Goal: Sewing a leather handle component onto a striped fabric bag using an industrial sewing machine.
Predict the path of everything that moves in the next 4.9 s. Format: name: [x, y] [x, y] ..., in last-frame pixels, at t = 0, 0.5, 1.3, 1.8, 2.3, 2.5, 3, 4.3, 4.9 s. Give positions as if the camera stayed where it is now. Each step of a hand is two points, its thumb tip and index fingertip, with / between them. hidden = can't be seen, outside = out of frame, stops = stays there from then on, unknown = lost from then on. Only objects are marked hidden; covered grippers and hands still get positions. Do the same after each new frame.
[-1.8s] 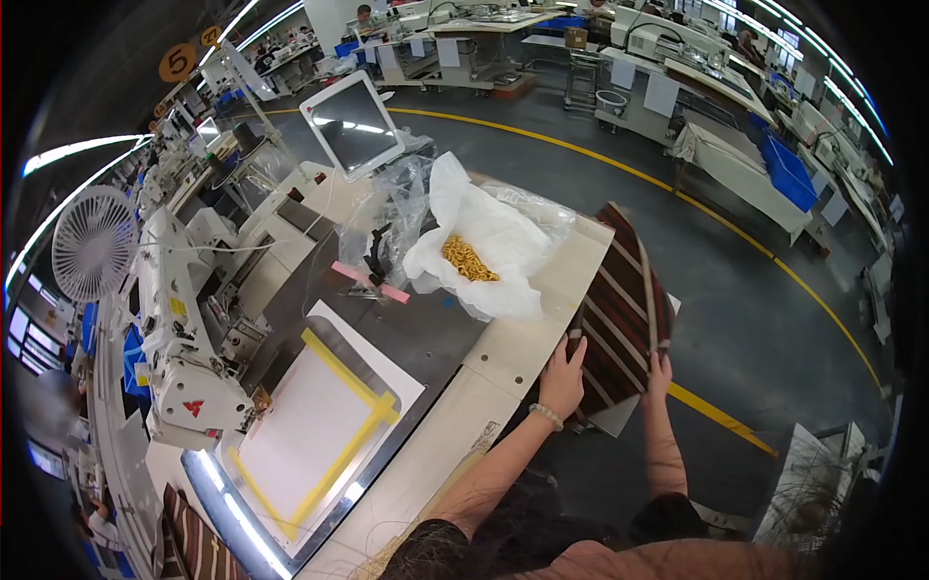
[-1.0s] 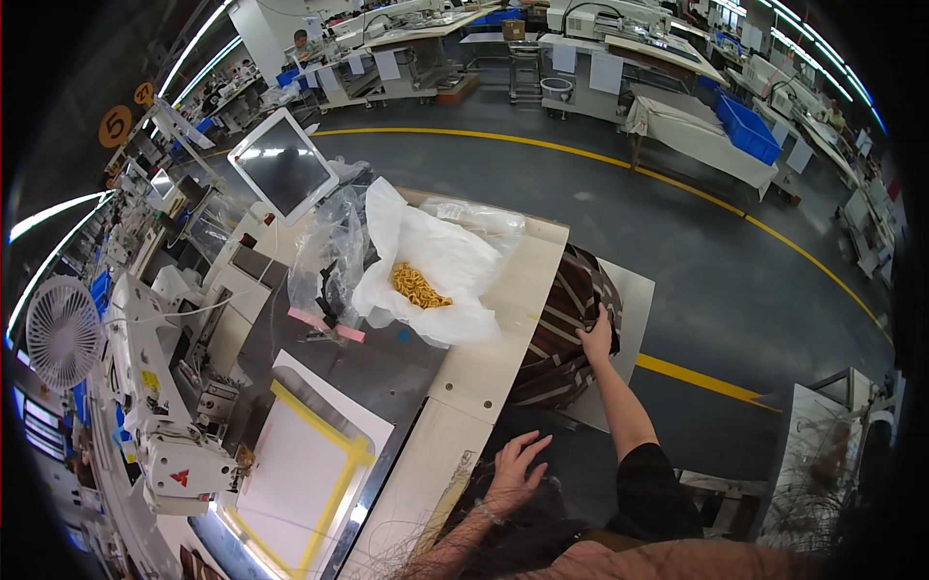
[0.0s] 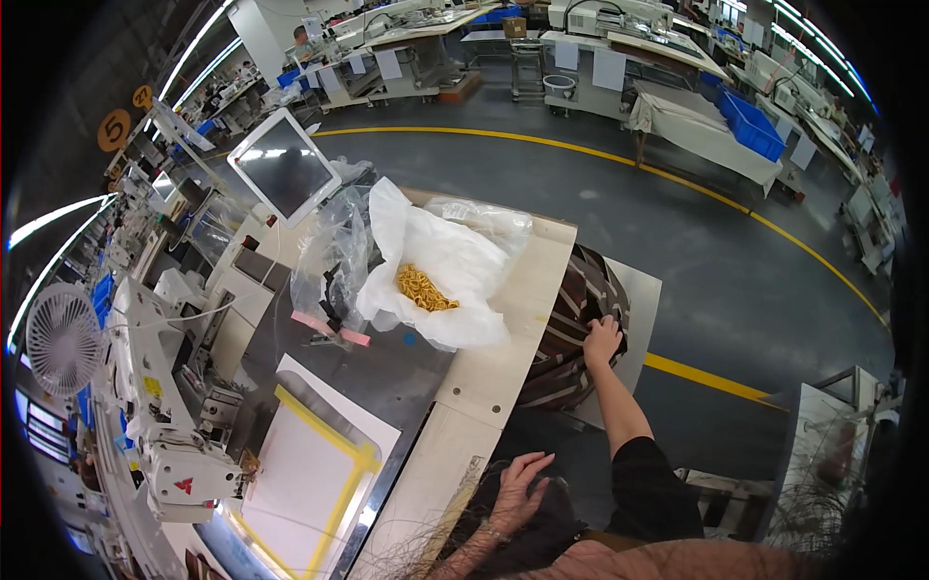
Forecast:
left hand: [547, 482]/[550, 456] [535, 483]/[541, 461] [530, 484]/[535, 466] [530, 486]/[537, 468] [531, 484]/[537, 466] [531, 484]/[536, 463] [525, 482]/[530, 462] stops
right hand: [592, 334]/[594, 322] [576, 322]/[589, 318] [557, 331]/[563, 320] [563, 341]/[567, 334] [591, 358]/[602, 338] [579, 361]/[603, 356] [567, 309]/[574, 310] [596, 354]/[614, 350] [571, 356]/[571, 333]

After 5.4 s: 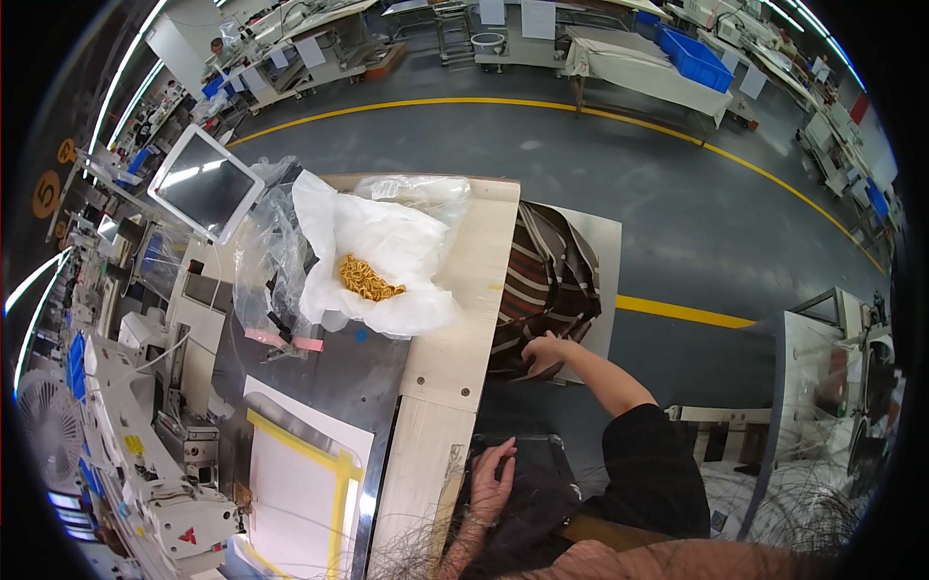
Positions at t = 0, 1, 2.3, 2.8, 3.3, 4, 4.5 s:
left hand: [509, 460]/[510, 440] [504, 462]/[504, 442] [505, 459]/[501, 439] [518, 465]/[515, 441] [345, 548]/[325, 535] outside outside
right hand: [522, 370]/[525, 360] [569, 362]/[532, 332] [551, 273]/[553, 285] [546, 314]/[559, 290] [570, 276]/[571, 263] [346, 350]/[327, 347] [366, 572]/[330, 558]

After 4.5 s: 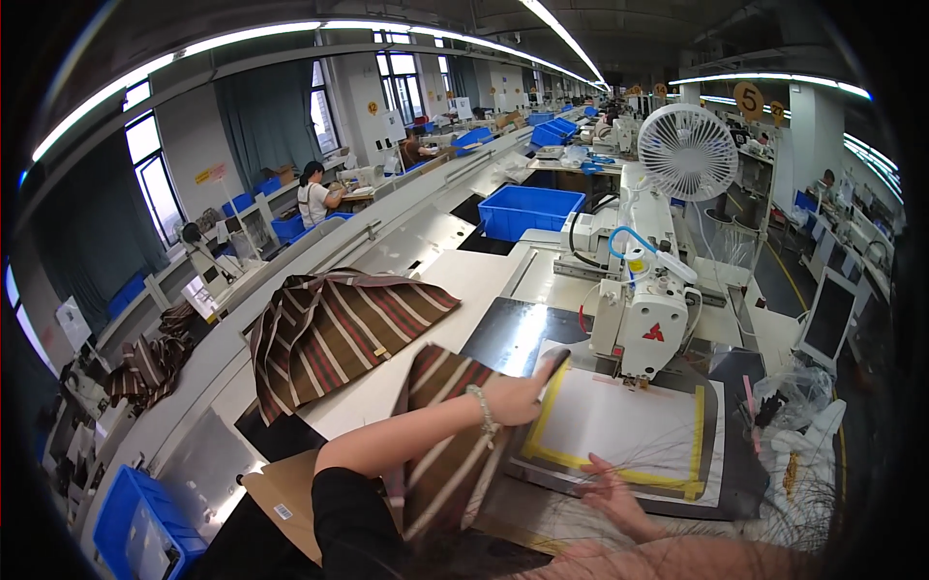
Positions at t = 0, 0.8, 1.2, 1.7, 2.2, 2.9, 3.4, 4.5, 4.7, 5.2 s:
brown striped fabric bag: [453, 435] [633, 450] [653, 451] [644, 450] [638, 452] [644, 451] [636, 450] [623, 432] stops
left hand: [531, 405]/[546, 354] [601, 486]/[637, 449] [579, 501]/[611, 458] [566, 428]/[565, 387] [588, 399]/[600, 379] [597, 393]/[603, 374] [571, 399]/[597, 399] [576, 390]/[602, 391] stops
right hand: [583, 495]/[590, 459] [701, 497]/[722, 475] [658, 468]/[663, 440] [654, 440]/[668, 413] [657, 433]/[670, 410] [688, 415]/[685, 400] [679, 423]/[660, 413] [674, 415]/[657, 403] stops

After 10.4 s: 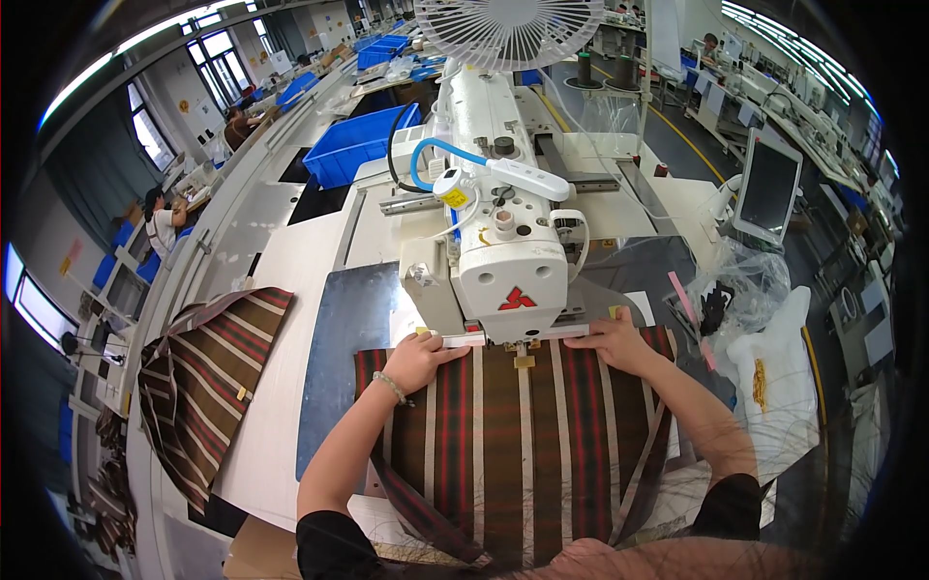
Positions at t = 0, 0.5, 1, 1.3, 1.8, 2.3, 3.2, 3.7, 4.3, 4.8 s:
small black leather strip: hidden hidden hidden [710, 319] [690, 361] [552, 505] [563, 509] [561, 501] [560, 521] [520, 506]
left hand: [435, 359]/[467, 349] [466, 422]/[486, 388] [435, 448]/[445, 412] [453, 452]/[465, 415] [490, 468]/[501, 428] [555, 519]/[556, 452] [557, 516]/[557, 460] [556, 506]/[555, 458] [532, 521]/[551, 527] [511, 521]/[520, 514]
right hand: [599, 343]/[570, 345] [592, 362]/[574, 342] [724, 326]/[724, 316] [713, 328]/[715, 322] [694, 350]/[692, 355] [559, 514]/[571, 513] [586, 500]/[581, 517] [577, 507]/[572, 513] [572, 532]/[568, 531] [603, 510]/[607, 509]

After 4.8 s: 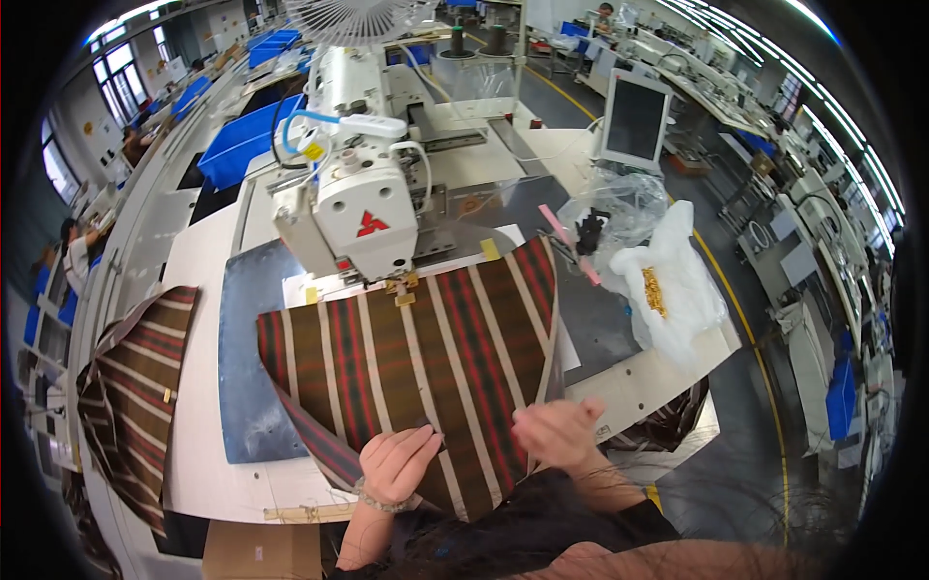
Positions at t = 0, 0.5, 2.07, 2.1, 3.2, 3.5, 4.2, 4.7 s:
small black leather strip: [433, 428] hidden hidden hidden [456, 448] [457, 449] [464, 446] [469, 445]
small gold metal ring: hidden hidden [485, 429] [477, 435] [456, 437] [458, 437] [463, 431] [471, 442]
left hand: [429, 446]/[434, 435] [418, 429]/[425, 426] [404, 450]/[395, 447] [426, 451]/[417, 448] [455, 462]/[457, 464] [450, 461]/[452, 461] [457, 463]/[462, 469] [462, 460]/[466, 469]
right hand: [519, 422]/[520, 416] [659, 301]/[655, 295] [494, 429]/[492, 420] [482, 438]/[477, 429] [456, 436]/[457, 433] [459, 436]/[458, 428] [465, 433]/[465, 428] [467, 444]/[480, 437]

